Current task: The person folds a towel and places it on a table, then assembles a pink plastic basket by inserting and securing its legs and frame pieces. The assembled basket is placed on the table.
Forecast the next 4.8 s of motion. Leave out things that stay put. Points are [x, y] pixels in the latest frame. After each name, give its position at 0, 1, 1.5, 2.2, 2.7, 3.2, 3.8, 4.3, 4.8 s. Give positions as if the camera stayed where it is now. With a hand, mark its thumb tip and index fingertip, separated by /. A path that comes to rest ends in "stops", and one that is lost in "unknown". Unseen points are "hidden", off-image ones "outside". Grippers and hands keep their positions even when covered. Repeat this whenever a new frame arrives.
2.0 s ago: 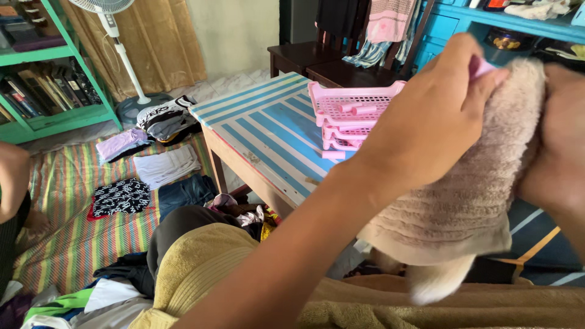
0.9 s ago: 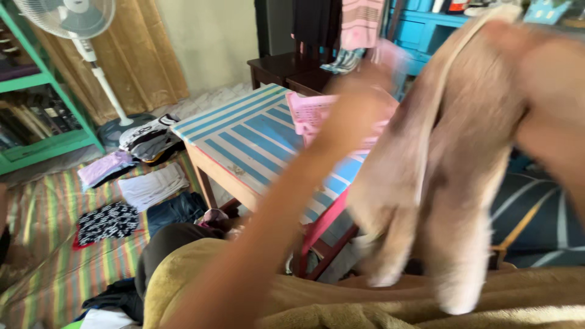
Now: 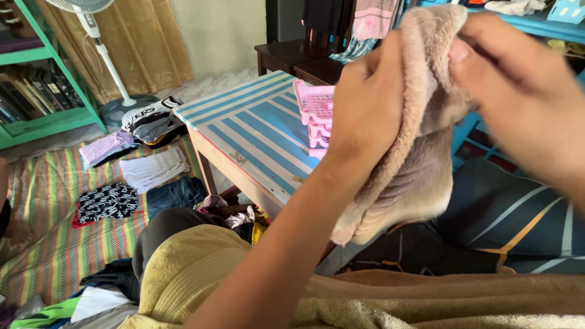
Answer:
beige hand towel: [416, 137] [418, 205] [430, 199] [469, 209] [487, 214] [471, 214] [408, 124] [401, 187] [420, 175]
pink plastic basket leg: [317, 153] [317, 153] [317, 153] [317, 153] [327, 151] [335, 149] hidden hidden [398, 96]
left hand: [396, 36]/[424, 61] [415, 134]/[409, 163] [415, 70]/[401, 115] [350, 111]/[341, 105] [343, 148]/[346, 136] [340, 151]/[330, 144] [407, 41]/[421, 50] [406, 76]/[421, 54] [404, 100]/[378, 101]
right hand: [459, 56]/[440, 46] [454, 96]/[434, 152] [461, 95]/[421, 112] [523, 115]/[489, 119] [557, 123]/[511, 116] [559, 118]/[496, 119] outside [413, 68]/[386, 80] [409, 67]/[417, 69]

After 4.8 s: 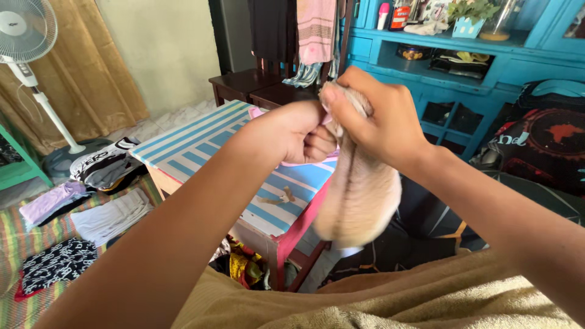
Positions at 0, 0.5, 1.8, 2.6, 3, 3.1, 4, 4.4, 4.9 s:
beige hand towel: [358, 183] [340, 218] [373, 180] [490, 63] [557, 67] [429, 164] [347, 199] [335, 213] [345, 142]
pink plastic basket leg: [327, 119] hidden hidden [320, 85] [366, 73] [363, 81] [342, 131] [326, 130] [306, 81]
left hand: [341, 117]/[318, 121] [355, 116]/[367, 95] [354, 142]/[354, 132] [333, 118]/[327, 115] [367, 109]/[358, 99] [383, 107]/[371, 100] [340, 144]/[339, 136] [325, 144]/[323, 132] [304, 69]/[323, 87]
right hand: [331, 94]/[340, 93] [351, 120]/[334, 132] [330, 81]/[339, 102] [353, 82]/[359, 106] [373, 62]/[373, 78] [361, 69]/[364, 74] [344, 96]/[341, 125] [330, 123]/[318, 127] [367, 52]/[346, 66]

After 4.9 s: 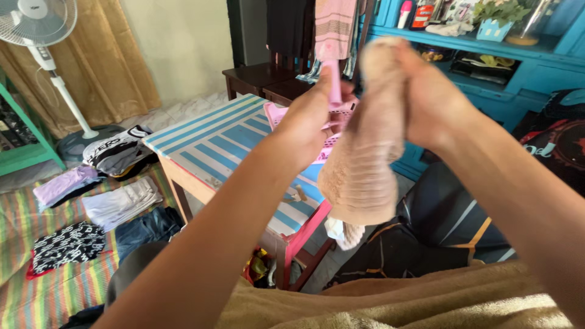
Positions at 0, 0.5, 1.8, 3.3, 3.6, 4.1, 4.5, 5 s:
beige hand towel: [367, 146] [358, 190] [372, 181] [389, 206] [394, 196] [429, 182] [396, 232] [388, 182]
pink plastic basket leg: [333, 82] hidden [321, 55] [367, 104] [398, 118] [387, 127] [398, 122] [372, 112]
left hand: [331, 70]/[348, 89] [338, 89]/[355, 91] [356, 62]/[339, 77] [378, 100]/[376, 100] [399, 97]/[392, 115] [397, 101]/[402, 140] [406, 105]/[387, 122] [361, 93]/[363, 120]
right hand: [398, 56]/[374, 69] [356, 78]/[357, 89] [391, 108]/[384, 100] [401, 115]/[380, 122] [423, 105]/[396, 120] [403, 108]/[408, 109] [403, 108]/[395, 122] [410, 119]/[380, 116]

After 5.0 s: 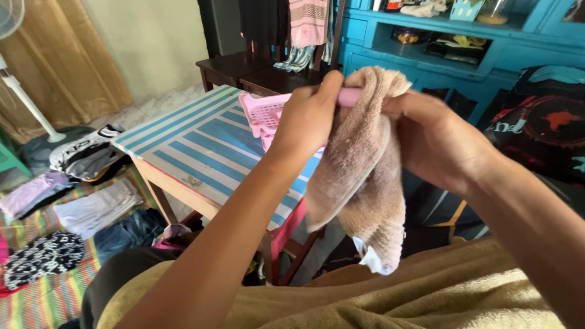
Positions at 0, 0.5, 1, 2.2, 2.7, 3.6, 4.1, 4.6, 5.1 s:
beige hand towel: [366, 169] [395, 148] [356, 173] [373, 184] [375, 174] [357, 168] [327, 185] [328, 184] [343, 179]
pink plastic basket leg: [348, 97] [336, 85] hidden [360, 109] [360, 94] [332, 77] [281, 91] [297, 93] [333, 107]
left hand: [336, 76]/[340, 106] [327, 66]/[324, 93] [357, 100]/[349, 95] [373, 85]/[364, 110] [364, 70]/[355, 91] [346, 55]/[337, 68] [313, 65]/[305, 84] [322, 69]/[311, 91] [335, 89]/[338, 122]
right hand: [385, 102]/[356, 100] [414, 66]/[399, 62] [380, 75]/[375, 101] [400, 80]/[378, 108] [394, 80]/[371, 84] [361, 78]/[346, 86] [331, 71]/[305, 87] [333, 78]/[315, 91] [368, 68]/[353, 99]

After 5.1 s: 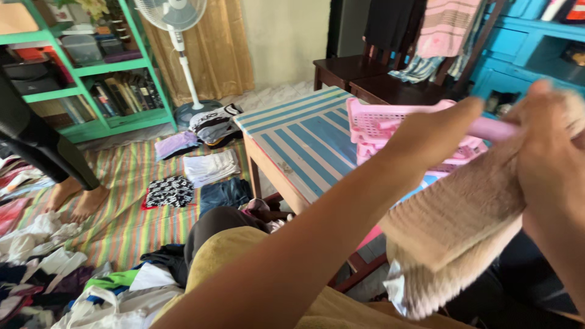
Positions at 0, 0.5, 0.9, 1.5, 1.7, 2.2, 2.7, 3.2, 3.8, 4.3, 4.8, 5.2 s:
beige hand towel: [462, 210] [485, 229] [513, 197] [507, 263] [499, 244] [515, 256] [471, 229] [521, 304] [530, 262] [477, 180] [481, 189] [450, 150]
pink plastic basket leg: [489, 129] [539, 119] [515, 146] [569, 135] [562, 128] [548, 112] [512, 136] [429, 122] [382, 120] stops
left hand: [477, 108]/[468, 146] [561, 102]/[523, 129] [516, 118]/[491, 152] outside/[545, 132] [545, 92]/[522, 83] [523, 81]/[510, 92] [520, 117]/[494, 122] [417, 116]/[404, 117] [516, 259]/[490, 235] [488, 118]/[486, 123] [389, 145]/[384, 133] [344, 23]/[386, 52]
right hand: [539, 90]/[503, 123] [544, 110]/[495, 117] [582, 75]/[512, 100] [578, 111]/[536, 110] [575, 65]/[536, 97] [532, 111]/[545, 142] [495, 128]/[476, 142] [557, 206]/[546, 225] outside/[567, 163] outside outside outside/[550, 106]

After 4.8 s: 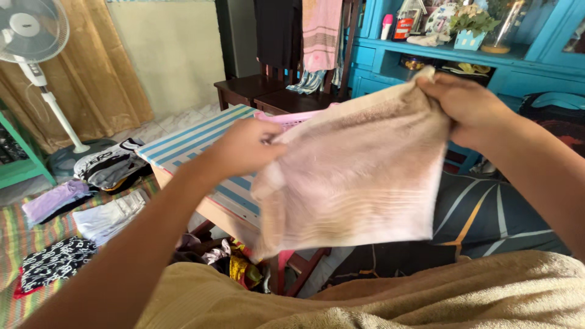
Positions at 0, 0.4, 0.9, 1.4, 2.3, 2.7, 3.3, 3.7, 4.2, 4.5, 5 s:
beige hand towel: [356, 169] [328, 144] [321, 167] [324, 139] [337, 60] [319, 196] [341, 195] [246, 208] [176, 166] [183, 163] [234, 156]
left hand: [283, 149]/[278, 140] [218, 50]/[261, 72] [233, 120]/[237, 126] [233, 89]/[253, 102] [104, 44]/[90, 2] [340, 125]/[342, 115] [320, 166]/[330, 173] [221, 174]/[232, 187] [238, 165]/[232, 158] [225, 170]/[194, 155] [262, 163]/[250, 156]
right hand: [422, 79]/[410, 83] [418, 82]/[379, 101] [410, 121]/[396, 121] [408, 108]/[398, 101] [458, 13]/[458, 6] [320, 95]/[327, 121] [378, 154]/[352, 171] [283, 195]/[268, 193] [300, 170]/[296, 172] [334, 198]/[330, 204] [329, 194]/[323, 200]

